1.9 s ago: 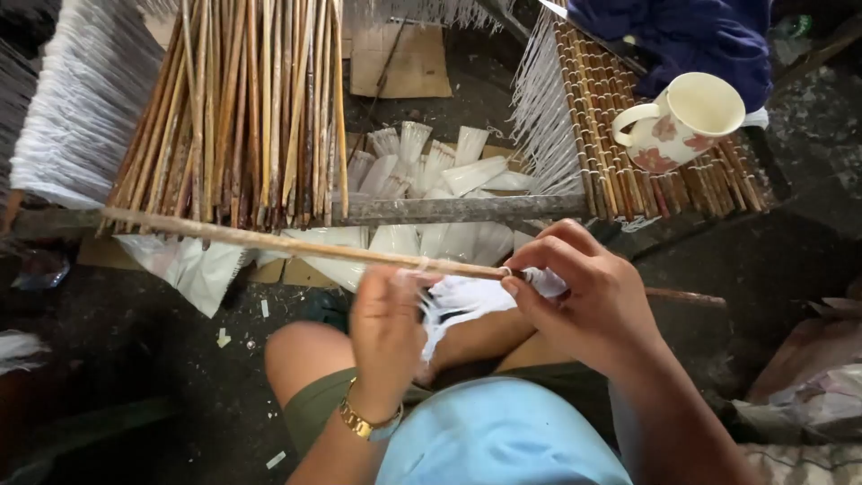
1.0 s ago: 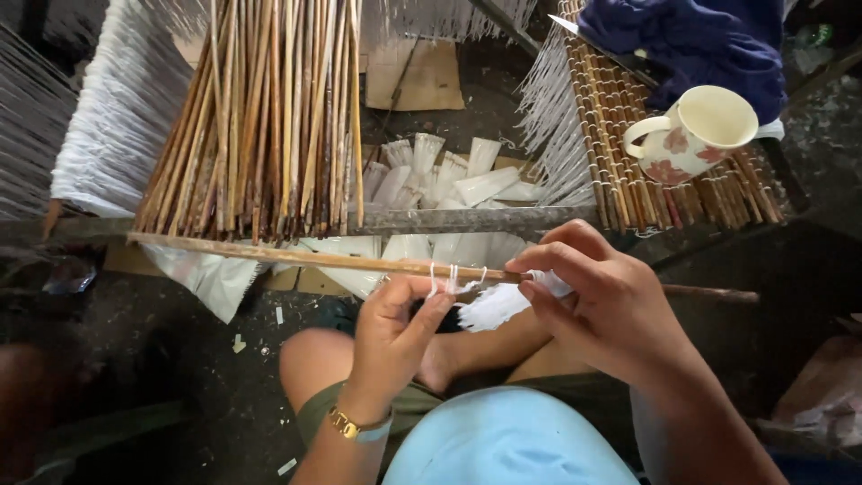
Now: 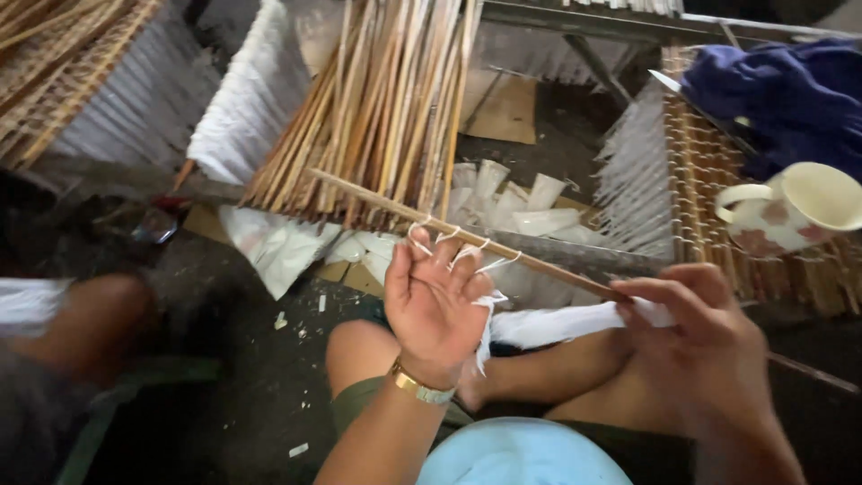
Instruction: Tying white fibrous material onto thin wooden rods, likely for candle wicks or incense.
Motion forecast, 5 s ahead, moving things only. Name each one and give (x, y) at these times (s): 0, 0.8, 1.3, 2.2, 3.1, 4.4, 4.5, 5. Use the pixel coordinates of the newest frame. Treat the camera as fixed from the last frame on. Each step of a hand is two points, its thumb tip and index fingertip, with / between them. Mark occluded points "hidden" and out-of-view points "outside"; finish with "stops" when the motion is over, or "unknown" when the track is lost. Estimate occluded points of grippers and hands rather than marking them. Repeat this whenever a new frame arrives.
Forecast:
dark brown wooden rod: (572, 279) (630, 234) (605, 220) (396, 242) (381, 219) (375, 226) (373, 234) (364, 234)
bundle of white wick strings: (572, 322) (687, 334) (682, 327) (613, 343) (603, 337) (601, 342) (603, 337) (599, 346)
left hand: (403, 247)/(418, 242) (404, 281)/(423, 300) (461, 301)/(466, 306) (552, 315)/(561, 316) (557, 316)/(567, 315) (532, 306)/(543, 290) (583, 328)/(552, 332) (548, 315)/(551, 307)
right hand: (621, 308)/(620, 285) (762, 287)/(758, 265) (754, 301)/(746, 270) (644, 322)/(644, 317) (627, 324)/(624, 310) (618, 326)/(624, 316) (632, 324)/(621, 311) (634, 328)/(628, 313)

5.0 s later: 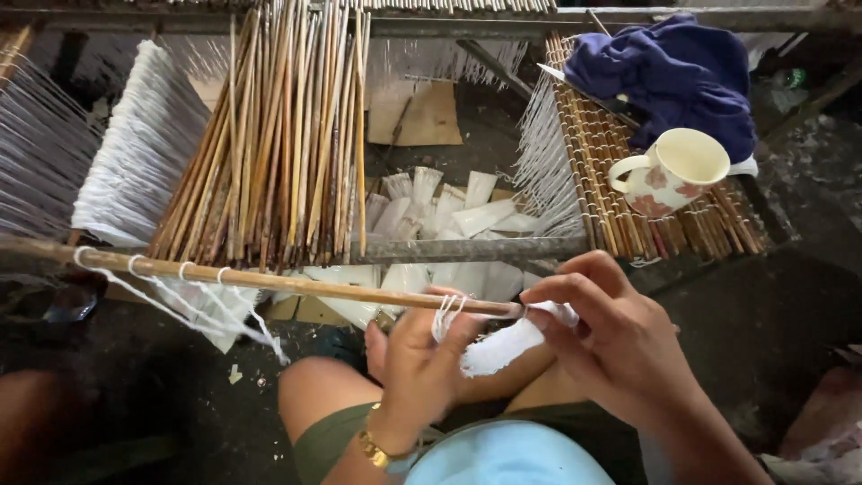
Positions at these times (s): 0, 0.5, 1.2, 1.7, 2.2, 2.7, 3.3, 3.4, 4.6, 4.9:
dark brown wooden rod: (256, 280) (265, 286) (293, 274) (289, 252) (368, 244) (407, 228) (275, 301) (264, 303) (280, 269) (277, 273)
bundle of white wick strings: (512, 339) (526, 333) (554, 344) (505, 343) (548, 304) (599, 325) (531, 359) (533, 354) (556, 331) (520, 348)
left hand: (466, 317)/(470, 309) (423, 322)/(427, 295) (411, 342)/(405, 304) (360, 285)/(378, 303) (327, 273)/(338, 272) (435, 324)/(441, 321) (433, 325)/(457, 299) (487, 337)/(496, 315) (519, 347)/(526, 344) (453, 329)/(461, 320)
right hand: (539, 315)/(532, 301) (559, 316)/(537, 301) (582, 307)/(530, 285) (537, 307)/(516, 279) (582, 290)/(565, 266) (644, 292)/(619, 256) (572, 326)/(548, 310) (561, 328)/(543, 312) (536, 334)/(543, 320) (543, 329)/(547, 321)

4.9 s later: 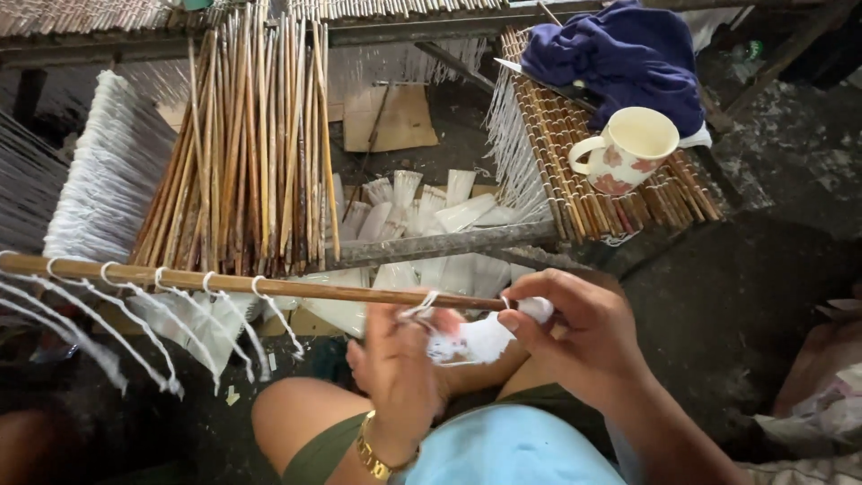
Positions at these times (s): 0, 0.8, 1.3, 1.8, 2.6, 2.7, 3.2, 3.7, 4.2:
dark brown wooden rod: (242, 284) (239, 278) (214, 292) (213, 294) (215, 304) (213, 305) (211, 299) (204, 298) (199, 292)
left hand: (423, 322)/(431, 313) (444, 319)/(446, 322) (385, 314)/(388, 316) (415, 329)/(410, 319) (423, 332)/(408, 328) (427, 332)/(412, 331) (397, 335)/(400, 332) (434, 330)/(416, 324) (382, 325)/(380, 318)
right hand: (507, 313)/(511, 305) (510, 312)/(496, 295) (509, 310)/(502, 294) (511, 310)/(501, 294) (514, 312)/(508, 296) stops

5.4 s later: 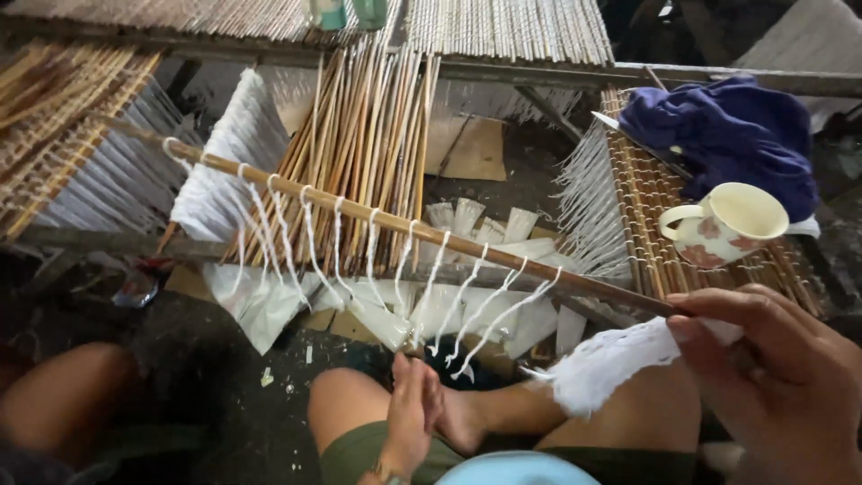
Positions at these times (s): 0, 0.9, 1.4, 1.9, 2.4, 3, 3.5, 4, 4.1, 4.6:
dark brown wooden rod: (397, 224) (385, 270) (374, 283) (407, 270) (395, 262) (390, 280) (336, 330) (418, 330) (421, 324) (405, 305)
bundle of white wick strings: (626, 354) (579, 364) (561, 386) (577, 366) (567, 363) (559, 376) (615, 412) (641, 401) stops
left hand: (427, 371)/(422, 365) (548, 371)/(550, 361) (541, 360)/(548, 365) (570, 383)/(545, 357) (570, 368)/(554, 356) (532, 346)/(547, 331) (406, 345)/(422, 331) (514, 374)/(531, 362) (537, 382)/(552, 364) (506, 358)/(527, 376)
right hand: (673, 320)/(671, 304) (598, 352)/(588, 340) (568, 366)/(596, 350) (622, 339)/(599, 346) (608, 341)/(597, 345) (588, 362)/(578, 348) (712, 427)/(718, 422) (596, 406)/(575, 378) (578, 399)/(559, 367) (604, 384)/(579, 358)

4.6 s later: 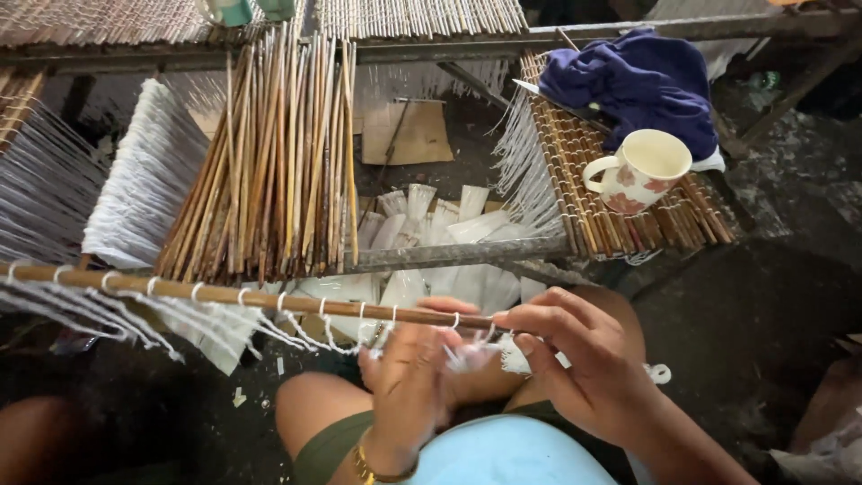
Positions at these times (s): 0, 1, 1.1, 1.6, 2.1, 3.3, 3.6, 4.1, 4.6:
dark brown wooden rod: (236, 296) (545, 26) (543, 30) (503, 136) (541, 149) stops
light yellow wooden rod: (350, 151) (350, 151) (350, 151) (350, 151) (350, 151) (350, 151) (350, 151) (401, 139) (558, 378)
bundle of white wick strings: (566, 360) (566, 360) (566, 360) (566, 360) (566, 360) (541, 332) (359, 361) (359, 316) (424, 305)
left hand: (438, 332)/(461, 346) (410, 364)/(421, 370) (409, 362)/(420, 368) (410, 365)/(419, 368) (409, 366)/(418, 367) (471, 376)/(467, 336) (412, 353)/(408, 328) (365, 322)/(375, 301) (411, 303)/(412, 282)
right hand: (524, 339)/(501, 320) (670, 84)/(661, 73) (657, 99)/(651, 80) (551, 257)/(545, 247) (557, 250)/(546, 211) (563, 349)/(538, 337) (372, 265)/(367, 253) (408, 225)/(420, 182) (465, 329)/(485, 343)

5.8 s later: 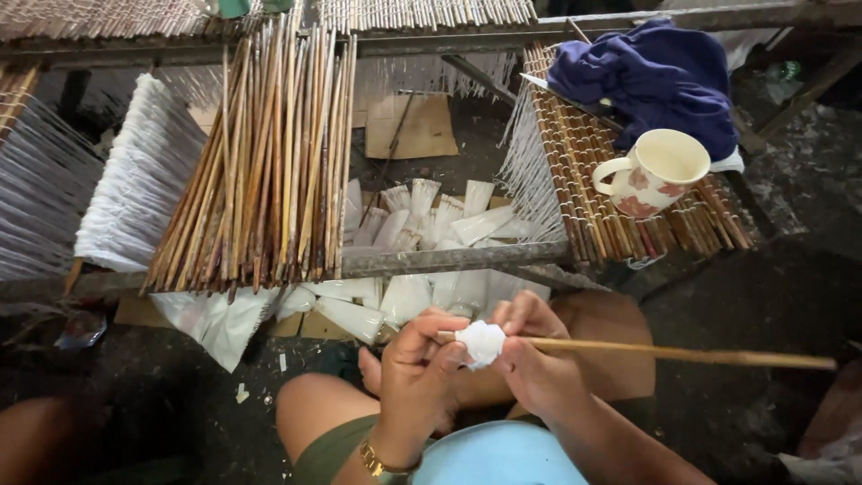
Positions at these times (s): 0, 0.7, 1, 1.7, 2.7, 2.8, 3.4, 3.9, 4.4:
light yellow wooden rod: (633, 350) (300, 331) (500, 349) (440, 315) (442, 308) (430, 314) (430, 318) (451, 305) (424, 297)
bundle of white wick strings: (480, 344) (402, 354) (500, 369) (497, 344) (494, 345) (493, 343) (494, 342) (497, 336) (497, 345)
left hand: (456, 343)/(461, 328) (244, 319)/(267, 290) (444, 357)/(455, 348) (441, 341)/(459, 334) (445, 336)/(454, 332) (480, 353)/(463, 346) (457, 335)/(468, 330) (420, 338)/(429, 332) (381, 314)/(402, 347)
right hand: (507, 345)/(514, 336) (582, 349)/(562, 333) (479, 361)/(475, 339) (513, 329)/(531, 325) (510, 321)/(531, 320) (503, 324)/(527, 320) (498, 329)/(521, 320) (518, 316)/(533, 310) (511, 316)/(522, 310)

